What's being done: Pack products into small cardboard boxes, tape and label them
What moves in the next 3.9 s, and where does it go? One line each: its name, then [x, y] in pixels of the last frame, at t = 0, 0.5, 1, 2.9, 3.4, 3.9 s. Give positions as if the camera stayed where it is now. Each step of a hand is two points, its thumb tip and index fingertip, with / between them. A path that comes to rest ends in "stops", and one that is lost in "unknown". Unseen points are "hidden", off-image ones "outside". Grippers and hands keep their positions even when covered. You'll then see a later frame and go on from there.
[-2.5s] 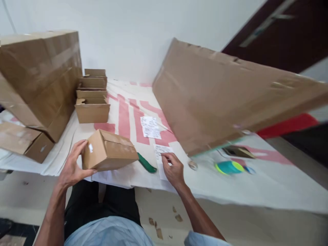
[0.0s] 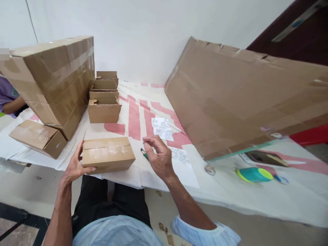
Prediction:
small cardboard box: [108, 154] [96, 154] [95, 154] hidden hidden hidden
left hand: [94, 169]/[82, 140] [77, 165]/[75, 147] [77, 165]/[75, 148] unknown
right hand: [146, 143]/[143, 142] [134, 156]/[131, 151] [126, 157]/[121, 152] [123, 159]/[119, 159] [120, 162]/[122, 162] [121, 161]/[124, 163]

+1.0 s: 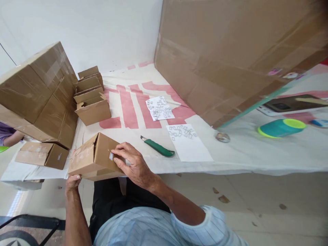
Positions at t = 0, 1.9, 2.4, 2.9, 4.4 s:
small cardboard box: [96, 158] hidden hidden hidden [114, 152]
right hand: [115, 156]/[108, 154] [113, 160]/[107, 161] [110, 163]/[111, 163] [111, 162]/[114, 163] [135, 147]/[135, 142]

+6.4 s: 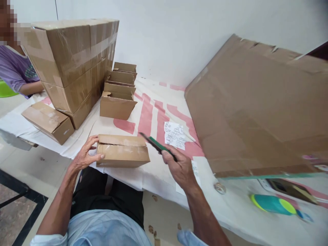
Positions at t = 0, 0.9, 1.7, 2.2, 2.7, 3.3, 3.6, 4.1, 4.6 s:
small cardboard box: [122, 151] [120, 151] [126, 149] [121, 139] [119, 137] [121, 138] [123, 144] stops
green utility knife: [159, 146] [119, 137] [195, 143] [158, 152] [157, 161] [157, 174] stops
left hand: [103, 155]/[103, 142] [103, 152]/[103, 139] [109, 148]/[108, 132] [108, 139]/[106, 125] [98, 127]/[99, 124] [103, 140]/[102, 124] [104, 150]/[103, 126] [105, 156]/[101, 123] [105, 158]/[102, 125]
right hand: [161, 152]/[156, 150] [119, 136]/[126, 139] [191, 143]/[183, 143] [156, 159]/[156, 152] [148, 146]/[149, 136] [148, 150]/[153, 135] [147, 166]/[147, 157] [139, 160]/[134, 156] [149, 148]/[150, 150]

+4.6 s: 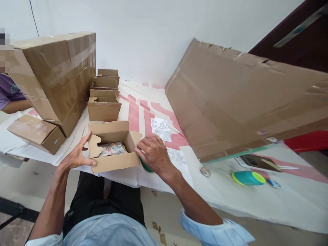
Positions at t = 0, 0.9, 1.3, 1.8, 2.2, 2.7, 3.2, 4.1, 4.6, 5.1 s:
small cardboard box: [113, 147] [111, 149] [114, 150] [114, 155] [116, 155] [117, 152] [120, 150] [130, 158] stops
blue snack pouch: [111, 148] [111, 148] [113, 150] [115, 154] [117, 154] [117, 152] [115, 152] [131, 138] [118, 113] [113, 114]
left hand: [97, 162]/[91, 131] [98, 163]/[92, 133] [100, 164]/[95, 134] [103, 169]/[97, 136] [104, 169]/[99, 135] [104, 167]/[99, 134] [104, 164]/[99, 133] [116, 150]/[118, 128] [109, 111]/[104, 105] [105, 117]/[101, 116]
right hand: [137, 146]/[138, 148] [120, 145]/[121, 146] [122, 146]/[122, 146] [121, 149]/[122, 149] [122, 152]/[124, 150] [123, 150]/[123, 150] [128, 156]/[125, 155] [146, 127]/[149, 131] [135, 112]/[129, 113] [124, 112]/[124, 114]

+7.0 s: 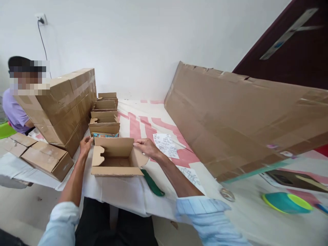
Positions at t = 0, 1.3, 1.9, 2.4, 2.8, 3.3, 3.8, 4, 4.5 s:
small cardboard box: [117, 158] [105, 129] stops
small cardboard box: [48, 161] [48, 161] [49, 160] [92, 170] [112, 173] [119, 173] [123, 173] stops
green utility knife: [153, 183] [148, 181] [151, 180] [159, 185] [169, 203] stops
right hand: [133, 145]/[137, 149] [146, 185]/[148, 178] [154, 186]/[152, 179] [156, 186]/[154, 178] [148, 185]/[145, 178] [145, 182]/[144, 174] [153, 178]/[152, 174] [148, 170]/[145, 166] [122, 167]/[120, 169]

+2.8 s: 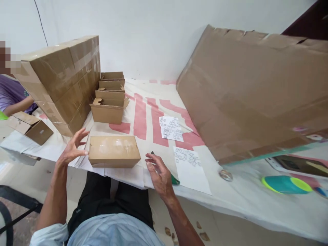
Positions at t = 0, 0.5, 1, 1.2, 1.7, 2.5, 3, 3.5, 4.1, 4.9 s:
small cardboard box: [114, 151] [120, 151] [124, 151] [123, 151] [124, 150] [124, 152] [124, 152] [125, 153] stops
left hand: [90, 151]/[87, 127] [102, 167]/[96, 139] [114, 169]/[106, 140] [118, 170]/[111, 140] [129, 168]/[119, 137] [130, 169]/[121, 136] [130, 168]/[121, 136] [131, 170]/[120, 137] stops
right hand: [148, 162]/[145, 156] [145, 159]/[145, 153] [154, 156]/[153, 153] [150, 148]/[148, 144] [124, 145]/[122, 147] [122, 145]/[120, 146] [124, 146]/[121, 148] stops

